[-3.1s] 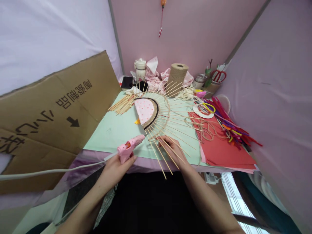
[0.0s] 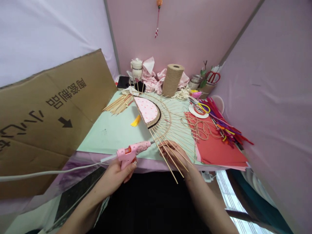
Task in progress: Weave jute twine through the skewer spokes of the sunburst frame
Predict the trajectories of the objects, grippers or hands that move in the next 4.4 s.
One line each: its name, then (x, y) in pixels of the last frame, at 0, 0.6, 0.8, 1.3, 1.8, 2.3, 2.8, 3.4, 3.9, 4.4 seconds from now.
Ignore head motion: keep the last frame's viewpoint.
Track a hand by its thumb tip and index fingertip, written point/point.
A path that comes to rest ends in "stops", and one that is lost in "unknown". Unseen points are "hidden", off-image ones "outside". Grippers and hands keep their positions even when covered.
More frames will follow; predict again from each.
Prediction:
pink hot glue gun: (131, 152) (131, 152) (131, 152) (131, 152) (121, 138) (113, 129) stops

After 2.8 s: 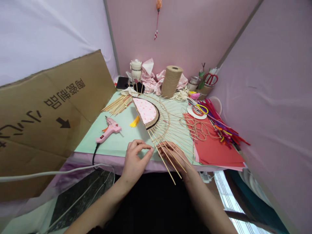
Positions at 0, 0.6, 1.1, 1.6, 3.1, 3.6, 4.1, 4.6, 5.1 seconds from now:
left hand: (151, 149)/(151, 149) (149, 144)/(149, 145) (149, 146)/(150, 146) (154, 143)/(154, 144) (153, 142)/(149, 141) (147, 136)/(150, 140) (154, 139)/(157, 140) (149, 142)/(154, 142) (144, 141)/(150, 141)
right hand: (161, 149)/(159, 147) (161, 148)/(158, 147) (162, 147)/(159, 148) (162, 146)/(160, 148) (166, 144)/(164, 147) (164, 145)/(166, 148) (162, 140)/(163, 144) stops

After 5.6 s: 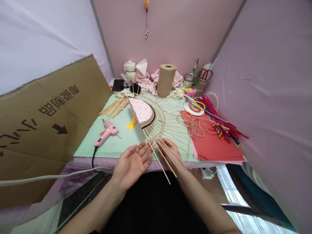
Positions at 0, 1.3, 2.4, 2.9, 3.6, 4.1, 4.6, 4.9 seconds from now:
pink hot glue gun: (108, 131) (109, 131) (129, 147) stops
left hand: (139, 146)/(145, 143) (111, 135)/(104, 132) (128, 158)/(131, 157) (129, 159)/(131, 159) (130, 158)/(128, 163) (130, 159)/(129, 163) (126, 160)/(129, 154) (127, 161)/(131, 155)

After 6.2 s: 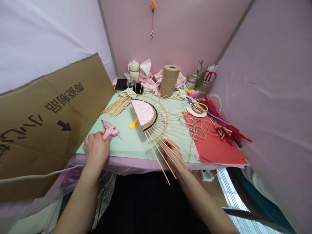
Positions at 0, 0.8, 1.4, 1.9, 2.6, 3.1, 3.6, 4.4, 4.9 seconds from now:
left hand: (110, 137)/(101, 132) (149, 146)/(151, 143) (153, 148)/(154, 147) (153, 149)/(154, 146) (155, 142)/(153, 144) (156, 144)/(153, 146) (156, 145)/(154, 141) (139, 120)/(146, 122) (129, 122)/(138, 130)

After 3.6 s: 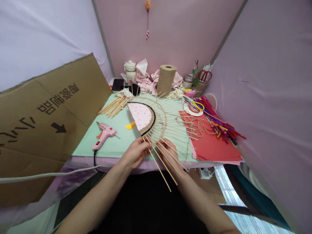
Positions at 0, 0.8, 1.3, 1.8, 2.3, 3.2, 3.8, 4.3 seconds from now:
loose length of jute twine: (194, 127) (194, 127) (194, 127) (194, 127) (192, 132) (192, 133) (192, 138) (194, 138)
left hand: (153, 145)/(151, 141) (135, 120)/(142, 122) (126, 123)/(135, 131) (148, 123)/(154, 123) (149, 120)/(157, 126) (150, 129)/(162, 128) (150, 127)/(161, 125) (150, 126)/(163, 125)
right hand: (156, 142)/(159, 145) (157, 140)/(160, 145) (157, 141)/(160, 145) (158, 140)/(161, 145) (166, 140)/(168, 144) (173, 150)/(173, 150) (215, 176)/(212, 175) (220, 172)/(220, 169)

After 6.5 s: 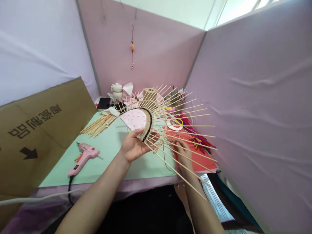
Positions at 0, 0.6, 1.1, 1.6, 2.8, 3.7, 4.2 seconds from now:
skewer sunburst frame with pink semicircle: (149, 122) (148, 117) (143, 117) (144, 117) (150, 120) stops
loose length of jute twine: (169, 142) (163, 136) (159, 136) (160, 134) (167, 138) (175, 141) (178, 139)
left hand: (143, 131)/(153, 131) (145, 125)/(152, 124) (140, 126)/(149, 126) (140, 128)/(149, 126) (144, 132)/(156, 129) stops
right hand: (177, 142)/(175, 142) (162, 137)/(162, 135) (157, 139)/(156, 136) (157, 134)/(158, 127) (166, 134)/(169, 137) (192, 145)/(193, 145) (213, 144)/(213, 142)

